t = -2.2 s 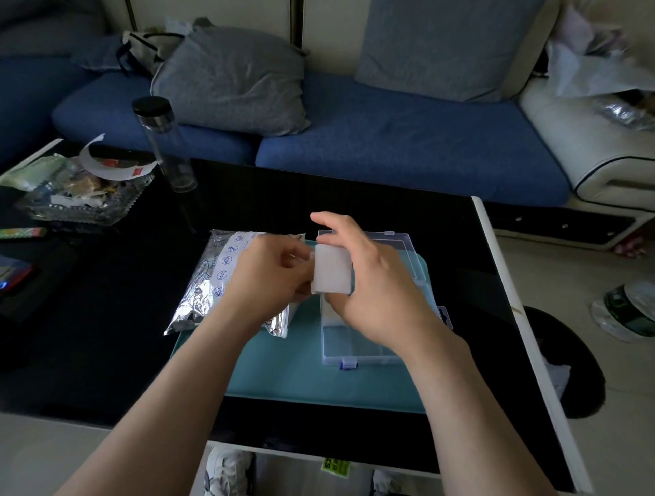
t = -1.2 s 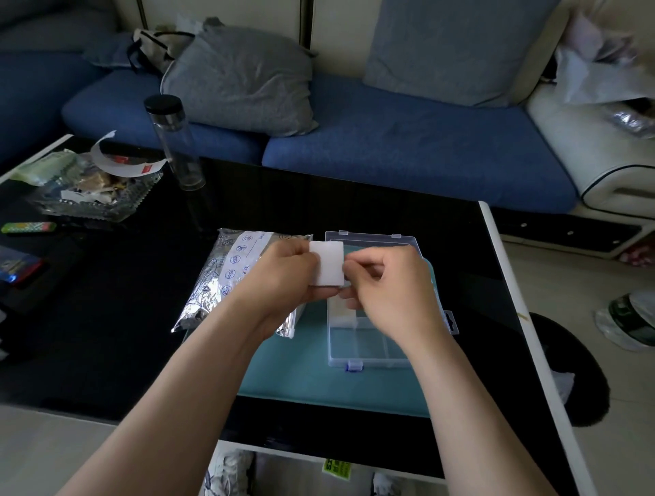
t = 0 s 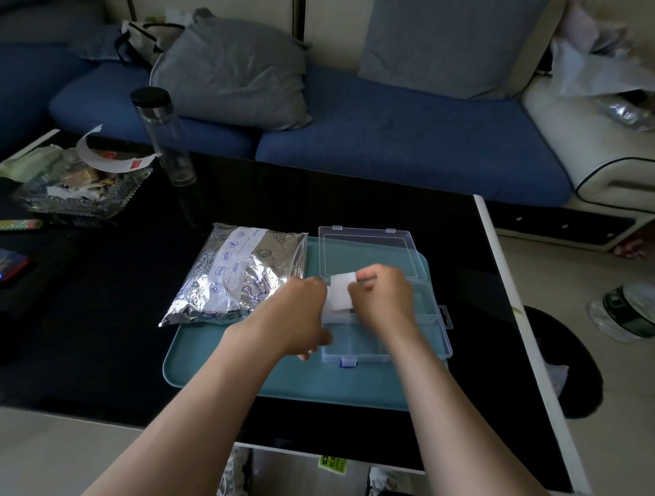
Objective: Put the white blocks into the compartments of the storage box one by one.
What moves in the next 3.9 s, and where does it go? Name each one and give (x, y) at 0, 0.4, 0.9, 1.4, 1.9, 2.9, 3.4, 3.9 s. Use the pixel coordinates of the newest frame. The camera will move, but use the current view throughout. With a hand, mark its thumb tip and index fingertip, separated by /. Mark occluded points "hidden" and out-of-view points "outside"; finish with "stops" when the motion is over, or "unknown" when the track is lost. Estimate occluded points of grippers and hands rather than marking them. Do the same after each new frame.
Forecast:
silver foil bag: (239, 274) (239, 274) (239, 274) (221, 262) (219, 262) (221, 267) (232, 264) (239, 265)
white square pad stack: (342, 290) (332, 301) (335, 310) stops
white square pad stack: hidden hidden hidden hidden hidden (283, 261) (294, 254) (305, 267)
left hand: (320, 335)/(313, 316) (317, 352)/(313, 323) (306, 270)/(304, 277) (263, 274)/(250, 272) (251, 269)/(246, 266) (251, 262)/(240, 259) (270, 268)/(235, 252) (234, 256)/(215, 246)
right hand: (360, 285)/(353, 279) (345, 300)/(342, 303) (346, 295)/(333, 297) (299, 271)/(296, 267) (271, 263)/(268, 269) (274, 276)/(292, 294) (270, 270)/(273, 271) (307, 269)/(324, 276)

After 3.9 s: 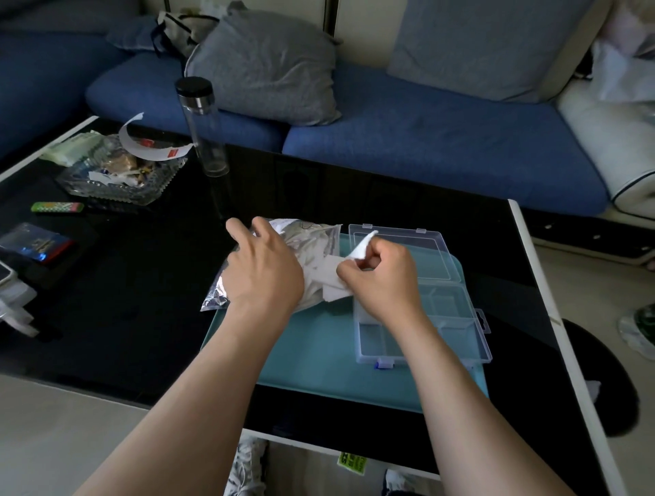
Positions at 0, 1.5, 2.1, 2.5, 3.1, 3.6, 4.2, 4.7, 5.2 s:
silver foil bag: (287, 258) (287, 269) (287, 269) (287, 269) (287, 269) (287, 269) (287, 269) (287, 269) (297, 277)
white square pad stack: (346, 264) (422, 299) (419, 278) (400, 269) (398, 264) (400, 259) (400, 258) (375, 258) (305, 243)
left hand: (275, 249)/(257, 238) (404, 310)/(429, 291) (392, 290)/(422, 277) (384, 270)/(400, 268) (379, 251)/(397, 253) (384, 257)/(398, 253) (401, 263)/(412, 253) (373, 247)/(378, 250) (315, 246)/(304, 253)
right hand: (347, 266)/(366, 274) (429, 290)/(432, 275) (418, 269)/(419, 249) (422, 253)/(420, 245) (425, 248)/(417, 243) (430, 243)/(425, 229) (413, 245)/(410, 227) (393, 252)/(394, 250) (365, 296)/(349, 297)

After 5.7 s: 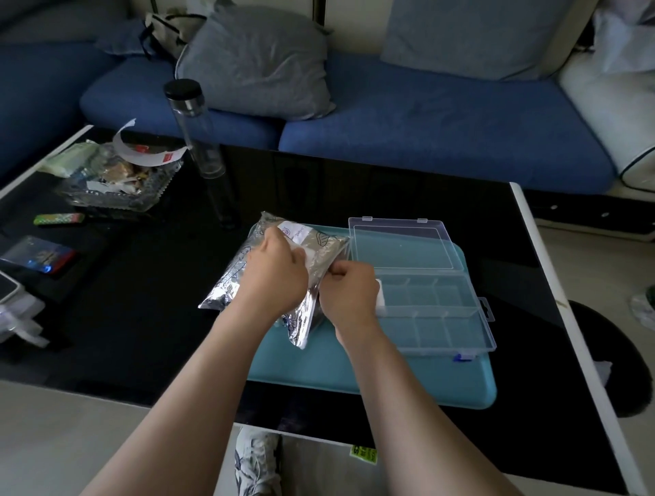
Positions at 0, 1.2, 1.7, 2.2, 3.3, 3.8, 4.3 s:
silver foil bag: (285, 268) (250, 258) (239, 258) (259, 260) stops
white square pad stack: (294, 239) (287, 253) (294, 244) (336, 243) (381, 229) (384, 245) (379, 253)
white square pads: hidden hidden (350, 244) (359, 265) hidden hidden hidden
left hand: (295, 247)/(286, 253) (288, 256)/(282, 260) (290, 240)/(287, 250) (318, 240)/(342, 233) (380, 242)/(374, 215) (360, 237)/(378, 226) (373, 252)/(382, 237)
right hand: (333, 278)/(322, 288) (327, 260)/(327, 279) (365, 247)/(366, 259) (375, 250)/(382, 270) (405, 242)/(400, 247) (422, 236)/(403, 226) (390, 246)/(390, 227)

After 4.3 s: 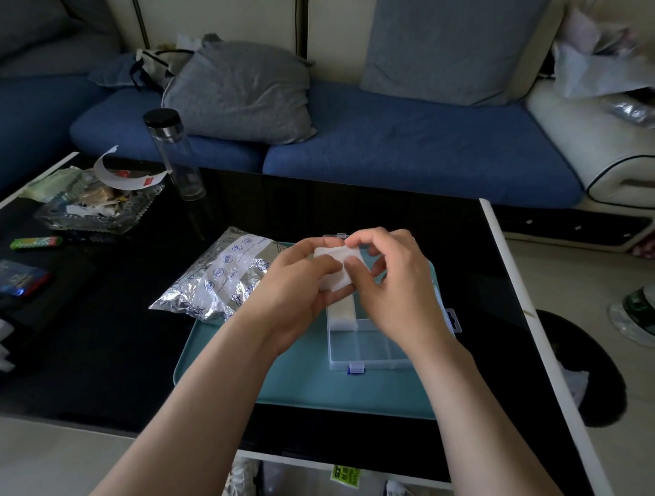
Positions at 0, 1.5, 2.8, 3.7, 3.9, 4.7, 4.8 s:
white square pad stack: (337, 266) (342, 260) (341, 306) stops
white square pad stack: hidden hidden hidden (285, 316) (287, 312) (299, 296) (308, 295)
left hand: (334, 266)/(343, 252) (334, 266)/(337, 253) (332, 344)/(336, 301) (283, 320)/(258, 269) (284, 330)/(258, 271) (293, 315)/(256, 271) (291, 311)/(258, 271)
right hand: (350, 260)/(349, 242) (351, 272)/(349, 267) (345, 301)/(356, 296) (291, 303)/(294, 308) (283, 312)/(284, 304) (329, 299)/(339, 306) (333, 295)/(345, 307)

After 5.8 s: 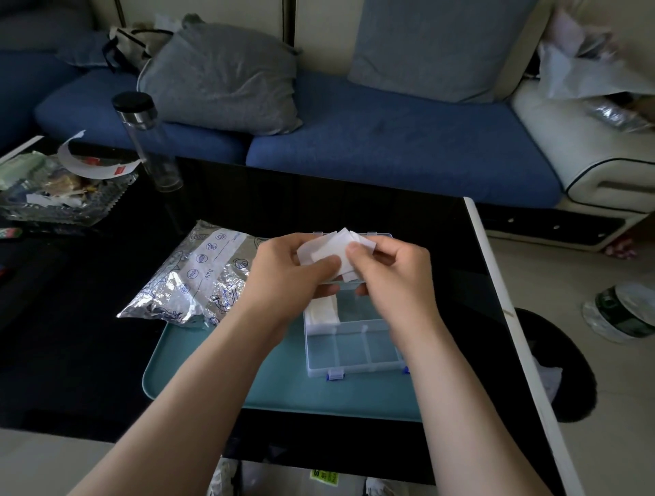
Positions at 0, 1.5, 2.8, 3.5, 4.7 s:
white square pad stack: (336, 253) (330, 235) (324, 247) (325, 244) (329, 244)
left hand: (335, 259)/(333, 247) (337, 245)/(346, 237) (309, 238)/(334, 244) (322, 244)/(336, 239) (315, 234)/(335, 245)
right hand: (355, 247)/(348, 243) (348, 231)/(355, 228) (334, 244)/(342, 223) (358, 244)/(345, 235) (310, 254)/(339, 206)

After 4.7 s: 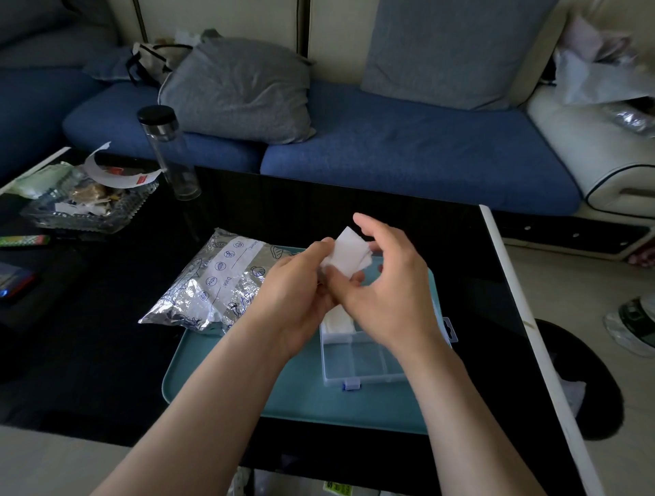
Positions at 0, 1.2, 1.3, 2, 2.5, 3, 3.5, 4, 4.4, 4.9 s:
white square pad stack: (347, 254) (340, 260) (333, 266) (329, 323) (349, 337) (344, 336) (331, 370) (334, 372) (349, 339) (346, 329)
left hand: (333, 244)/(353, 254) (332, 250)/(351, 258) (323, 240)/(361, 256) (311, 288)/(351, 304) (328, 289)/(375, 315) (340, 296)/(379, 321) (329, 287)/(379, 338) (333, 283)/(400, 355) (342, 307)/(372, 351) (353, 329)/(355, 374)
right hand: (329, 264)/(357, 216) (327, 283)/(342, 231) (320, 294)/(336, 234) (309, 357)/(337, 319) (325, 375)/(364, 318) (326, 377)/(357, 349) (316, 415)/(332, 332) (338, 374)/(353, 316) (376, 323)/(361, 297) (355, 325)/(341, 309)

